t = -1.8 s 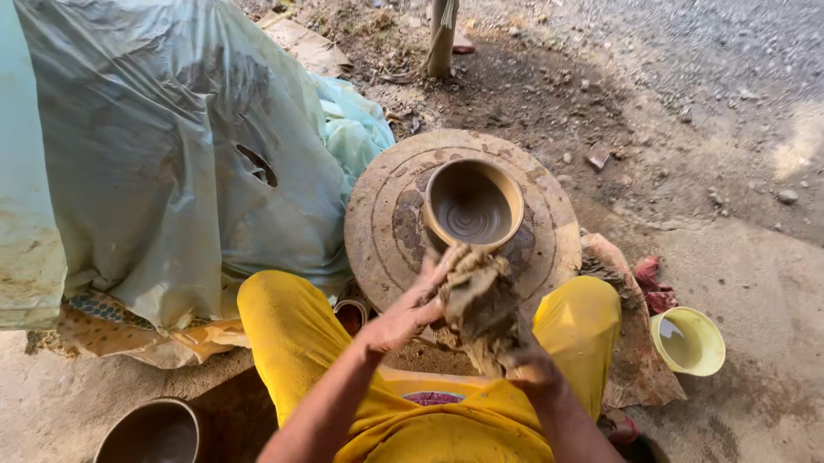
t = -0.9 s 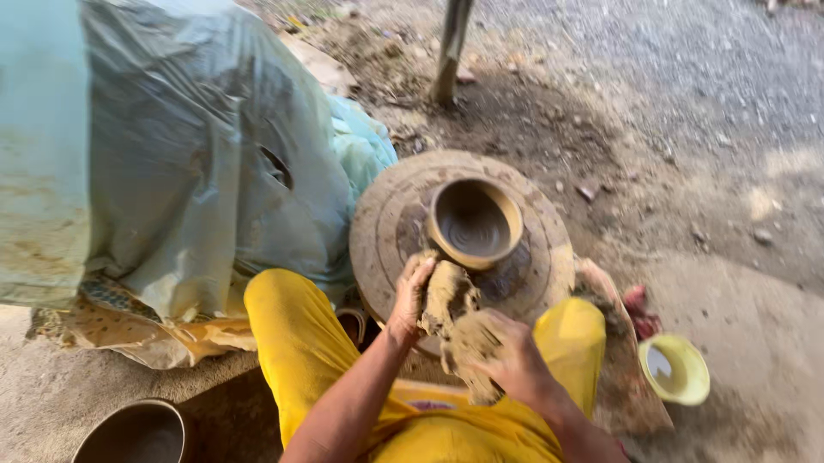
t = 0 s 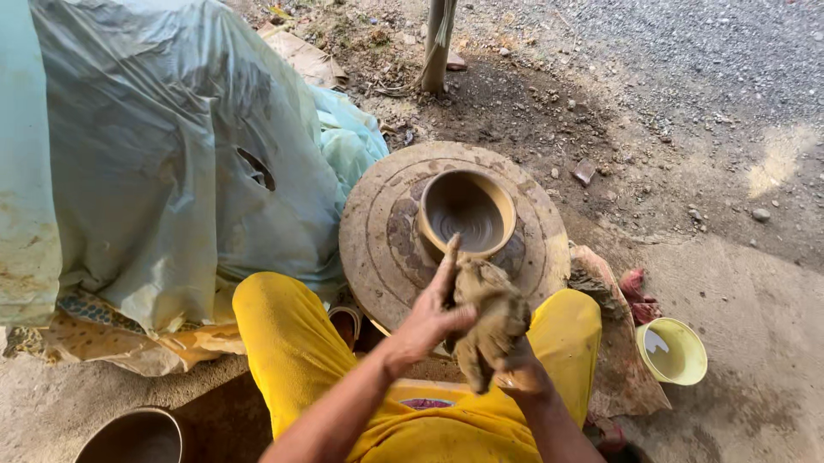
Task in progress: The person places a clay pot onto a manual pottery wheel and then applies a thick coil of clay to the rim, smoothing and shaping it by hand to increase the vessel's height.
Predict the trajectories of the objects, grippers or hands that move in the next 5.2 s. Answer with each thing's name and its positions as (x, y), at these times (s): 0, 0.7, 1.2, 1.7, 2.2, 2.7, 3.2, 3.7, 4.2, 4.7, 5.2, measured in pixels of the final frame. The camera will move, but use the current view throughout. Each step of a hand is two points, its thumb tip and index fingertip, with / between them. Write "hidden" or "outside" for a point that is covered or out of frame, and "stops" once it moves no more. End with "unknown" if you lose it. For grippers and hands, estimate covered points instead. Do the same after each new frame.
lump of wet brown clay: (489, 315) (476, 288) (413, 287) (458, 288) (482, 308) (460, 305) (444, 286) (486, 281) (476, 321) (462, 313) (428, 292)
left hand: (482, 313)/(450, 233) (495, 334)/(452, 259) (376, 261)/(438, 259) (412, 255)/(463, 258) (486, 317)/(467, 237) (474, 297)/(444, 256) (406, 253)/(465, 259) (445, 241)/(435, 221) (481, 325)/(456, 238) (483, 319)/(461, 258) (391, 259)/(437, 249)
right hand: (495, 357)/(490, 294) (470, 302)/(473, 288) (524, 269)/(541, 229) (571, 302)/(578, 243) (473, 334)/(470, 317) (459, 307)/(452, 296) (531, 271)/(544, 231) (502, 325)/(528, 262) (481, 327)/(468, 308) (452, 313)/(454, 296) (519, 273)/(528, 238)

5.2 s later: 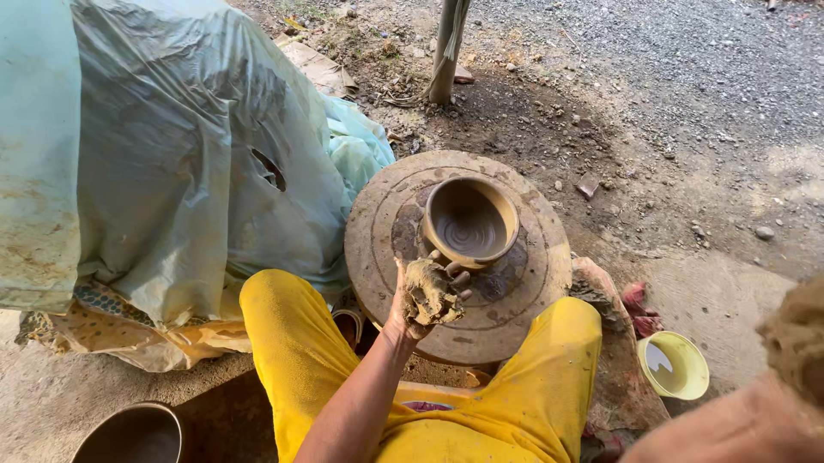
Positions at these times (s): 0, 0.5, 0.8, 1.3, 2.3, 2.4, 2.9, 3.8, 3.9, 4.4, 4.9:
lump of wet brown clay: (431, 292) (488, 291) (493, 320) (477, 283) (465, 288) (503, 298) (491, 313) (451, 289) (492, 281) (503, 309) (486, 321)
left hand: (395, 259)/(441, 252) (444, 244)/(473, 235) (492, 324)/(490, 226) (495, 310)/(444, 246) (419, 249)/(464, 256) (488, 269)/(457, 232) (491, 323)/(485, 250) (399, 262)/(457, 257) (450, 254)/(503, 274) (478, 286)/(457, 235) (485, 310)/(445, 243)
right hand: (520, 274)/(530, 240) (570, 318)/(550, 273) (514, 347)/(496, 324) (477, 284)/(473, 272) (541, 319)/(535, 265) (509, 340)/(505, 288) (467, 359)/(470, 325) (547, 265)/(578, 222) (512, 286)/(540, 252) (507, 359)/(491, 289) (482, 320)/(477, 297)

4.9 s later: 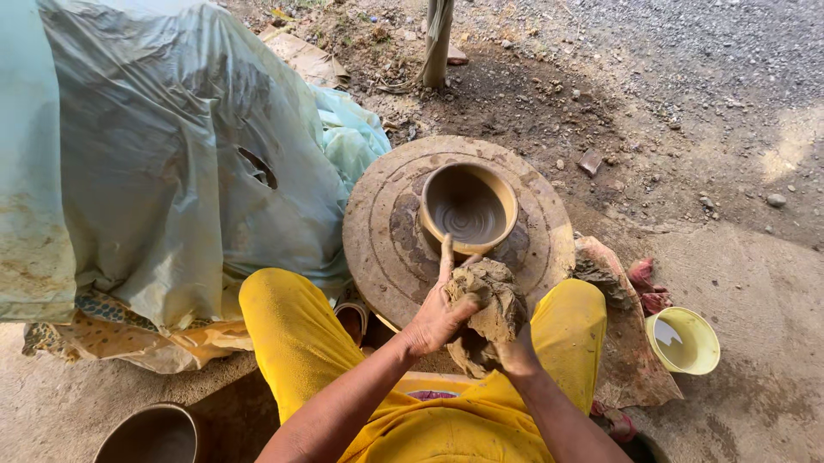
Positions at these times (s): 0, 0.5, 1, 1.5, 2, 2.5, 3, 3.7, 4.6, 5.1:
lump of wet brown clay: (485, 311) (460, 319) (484, 299) (511, 305) (484, 313) (463, 322) (494, 288) (491, 312) (428, 292) (475, 317)
left hand: (481, 301)/(441, 234) (412, 239)/(448, 251) (446, 237)/(498, 248) (470, 304)/(462, 225) (491, 319)/(465, 246) (417, 255)/(449, 268) (453, 256)/(497, 260) (497, 314)/(480, 234) (385, 259)/(435, 252) (414, 276)/(482, 257)
right hand: (482, 310)/(477, 288) (466, 362)/(468, 312) (499, 293)/(513, 255) (518, 318)/(499, 286) (466, 324)/(470, 294) (463, 368)/(461, 313) (516, 277)/(541, 247) (484, 347)/(483, 303) (529, 271)/(541, 221) (575, 322)/(594, 265)

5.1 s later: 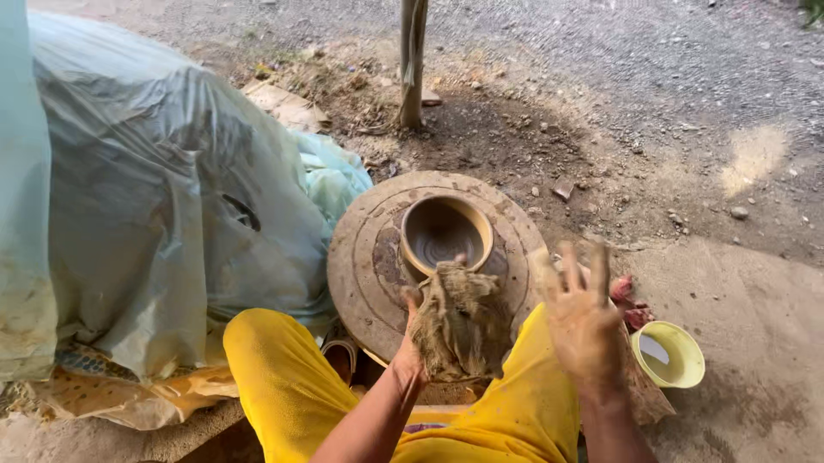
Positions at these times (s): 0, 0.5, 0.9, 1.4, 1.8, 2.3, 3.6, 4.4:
lump of wet brown clay: (461, 322) (475, 323) (472, 312) (457, 324) (468, 312) (471, 309) (464, 303) (457, 291)
left hand: (399, 285)/(464, 262) (489, 343)/(470, 281) (479, 345)/(453, 264) (442, 301)/(445, 267) (457, 312)/(443, 276) (457, 325)/(460, 274) (478, 319)/(472, 278) (478, 316)/(463, 265)
right hand: (554, 318)/(569, 263) (462, 367)/(493, 297) (456, 336)/(508, 294) (528, 366)/(483, 324) (461, 362)/(488, 301) (457, 355)/(509, 305) (447, 370)/(468, 314) (481, 376)/(524, 271)

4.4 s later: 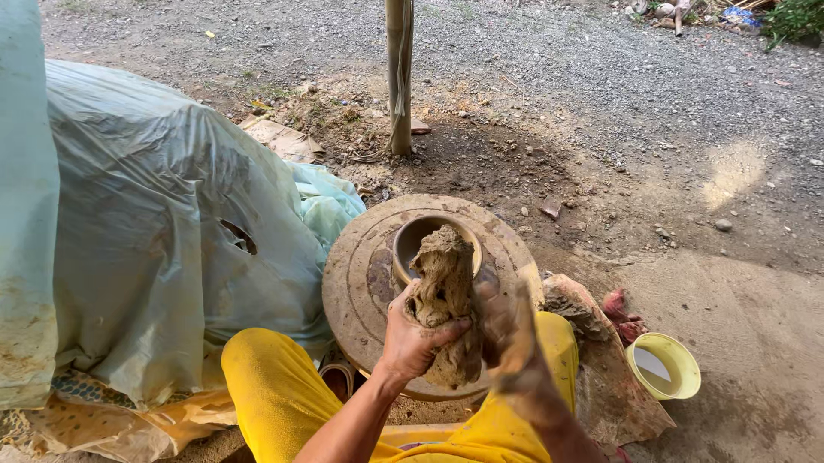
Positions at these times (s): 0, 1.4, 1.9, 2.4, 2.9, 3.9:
lump of wet brown clay: (447, 306) (454, 288) (467, 262) (463, 266) (457, 246) (485, 311)
left hand: (466, 329)/(451, 281) (480, 317)/(465, 278) (497, 346)/(446, 267) (499, 328)/(478, 268) (493, 307)/(462, 257) (493, 391)/(491, 324)
right hand: (472, 387)/(510, 285) (438, 377)/(456, 321) (447, 341)/(473, 288) (453, 371)/(485, 280) (438, 354)/(450, 314) (475, 328)/(469, 264)

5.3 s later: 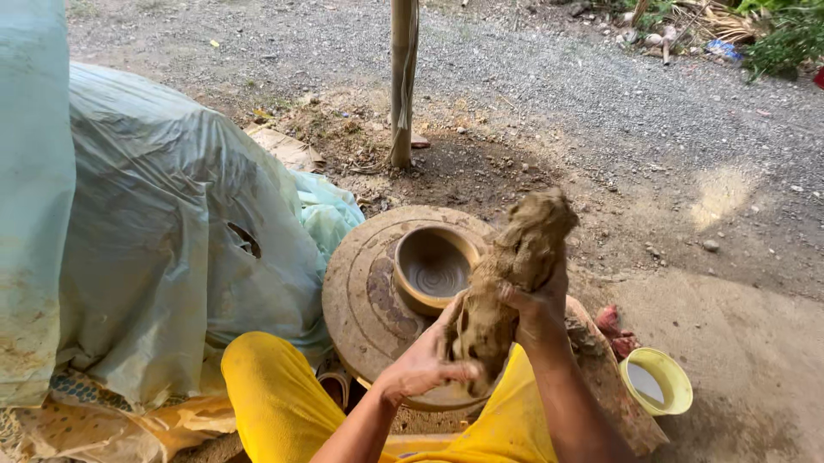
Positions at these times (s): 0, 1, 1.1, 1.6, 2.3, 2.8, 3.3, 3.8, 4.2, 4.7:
lump of wet brown clay: (509, 288) (530, 262) (535, 258) (527, 266) (504, 276) (501, 282) (501, 311) (493, 311) (508, 303) (530, 289)
left hand: (483, 373)/(461, 289) (481, 386)/(472, 269) (468, 370)/(458, 270) (477, 405)/(460, 272) (490, 362)/(484, 297) (508, 359)/(498, 301) (434, 312)/(432, 255) (491, 375)/(476, 252) (484, 398)/(492, 281) (499, 393)/(505, 292)
right hand: (499, 290)/(547, 222) (507, 268)/(566, 200) (508, 261)/(586, 200) (505, 274)/(565, 197) (479, 317)/(521, 226) (487, 326)/(512, 215) (484, 299)/(498, 241) (497, 315)/(486, 250) (517, 296)/(507, 228) (556, 273)/(554, 192)

